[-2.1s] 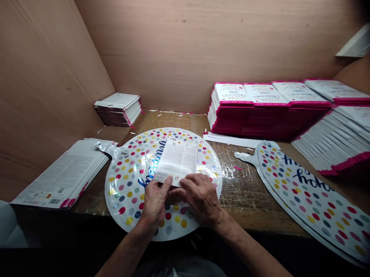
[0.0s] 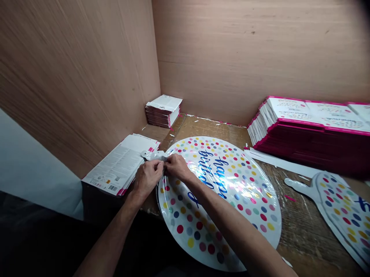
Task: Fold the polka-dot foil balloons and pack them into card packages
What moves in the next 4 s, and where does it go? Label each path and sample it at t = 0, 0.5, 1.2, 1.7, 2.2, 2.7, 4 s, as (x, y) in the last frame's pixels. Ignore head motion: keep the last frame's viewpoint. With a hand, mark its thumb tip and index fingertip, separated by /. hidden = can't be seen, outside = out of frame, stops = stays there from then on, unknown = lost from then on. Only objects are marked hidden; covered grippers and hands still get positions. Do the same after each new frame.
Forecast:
polka-dot foil balloon: (216, 195) (217, 196) (235, 198) (245, 197) (240, 201) (235, 157) (224, 192)
left hand: (160, 164)/(162, 167) (162, 165)/(161, 160) (229, 216)/(218, 188) (250, 231)/(247, 240) (231, 198)/(216, 187) (201, 162)/(199, 167) (224, 183)/(217, 183)
right hand: (165, 163)/(165, 168) (169, 161)/(168, 168) (243, 168)/(244, 160) (227, 177)/(222, 169) (274, 222)/(257, 207) (264, 148)/(256, 150) (230, 226)/(225, 184)

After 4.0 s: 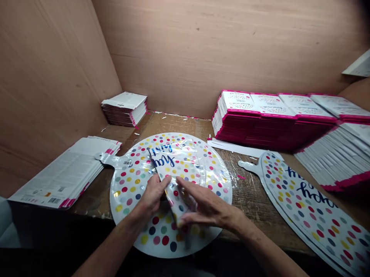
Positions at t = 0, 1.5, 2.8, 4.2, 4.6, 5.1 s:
polka-dot foil balloon: (176, 185) (173, 177) (183, 166) (199, 204) (192, 200) (181, 185)
white and pink card package: (65, 172) (65, 172) (65, 172) (137, 166) (161, 163) (156, 155)
left hand: (178, 176)/(175, 177) (153, 186)/(167, 180) (182, 169)/(172, 156) (113, 174)/(123, 170) (167, 181)/(163, 179) (156, 173)/(159, 178)
right hand: (182, 216)/(178, 177) (189, 187)/(182, 187) unknown

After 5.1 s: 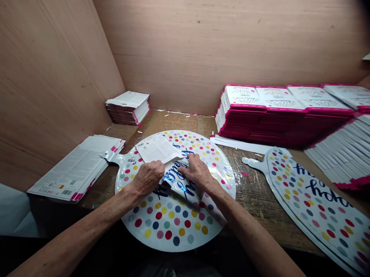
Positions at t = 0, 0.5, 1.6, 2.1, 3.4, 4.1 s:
white and pink card package: (158, 152) (159, 145) (170, 164) (199, 184) (206, 195) (214, 184)
left hand: (158, 169)/(161, 174) (167, 165)/(159, 160) (158, 166)/(183, 166) (193, 183)/(195, 179) (203, 241)/(201, 221) (205, 202)/(194, 191)
right hand: (181, 167)/(186, 161) (182, 162)/(185, 154) (176, 192)/(172, 176) (205, 205)/(201, 204) (220, 233)/(214, 223) (227, 221)/(223, 214)

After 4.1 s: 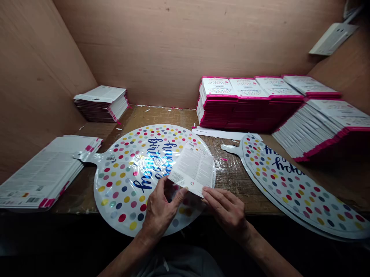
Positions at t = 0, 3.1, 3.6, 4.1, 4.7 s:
white and pink card package: (193, 170) (97, 94) stops
polka-dot foil balloon: (154, 175) (147, 179) (156, 179) (155, 179) (161, 179)
left hand: (185, 188)/(176, 180) (94, 180)/(97, 188) (83, 165)/(92, 166) (85, 166)/(93, 170) (102, 158)/(100, 156)

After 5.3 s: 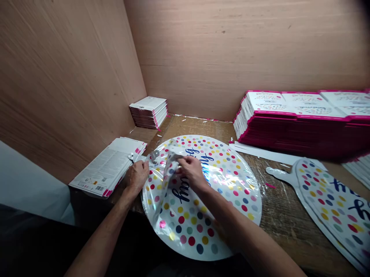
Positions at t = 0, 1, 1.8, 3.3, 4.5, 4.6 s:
polka-dot foil balloon: (201, 192) (222, 191) (216, 167) (207, 175) (188, 165) (187, 165)
left hand: (146, 162)/(145, 168) (223, 215)/(202, 232) (184, 170)/(183, 174) (208, 174)/(202, 175) (169, 171)/(165, 168) (165, 170)/(162, 170)
right hand: (178, 161)/(177, 164) (228, 185)/(222, 167) (228, 159)/(221, 162) (213, 198)/(212, 181) (182, 174)/(182, 160) (176, 176)/(172, 170)

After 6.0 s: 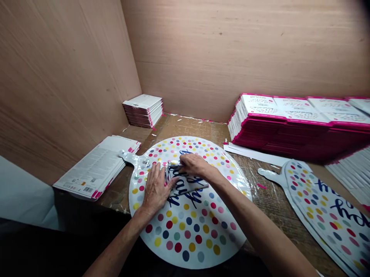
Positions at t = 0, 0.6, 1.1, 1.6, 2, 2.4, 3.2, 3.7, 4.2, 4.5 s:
polka-dot foil balloon: (184, 178) (194, 202) (216, 205) (201, 213) (201, 212) (200, 203) (210, 201) (196, 199) hidden hidden
white and pink card package: (95, 165) (96, 166) (161, 168) (184, 173) (184, 163) (185, 159) (207, 156) (199, 157) (201, 167) (210, 179)
left hand: (173, 176)/(167, 170) (112, 169)/(105, 175) (139, 172)/(146, 171) (180, 187)/(176, 181) (174, 176)/(173, 182) (181, 178)/(180, 184) (196, 185)/(201, 177) (170, 160)/(198, 156) (189, 163)/(207, 166) (186, 173)/(178, 185)
right hand: (180, 171)/(180, 166) (190, 184)/(200, 189) (211, 187)/(219, 193) (198, 192)/(207, 197) (196, 192)/(200, 197) (200, 185)/(203, 175) (216, 214)/(211, 197) (199, 205)/(185, 191) (186, 183)/(186, 174) (205, 224)/(194, 210)

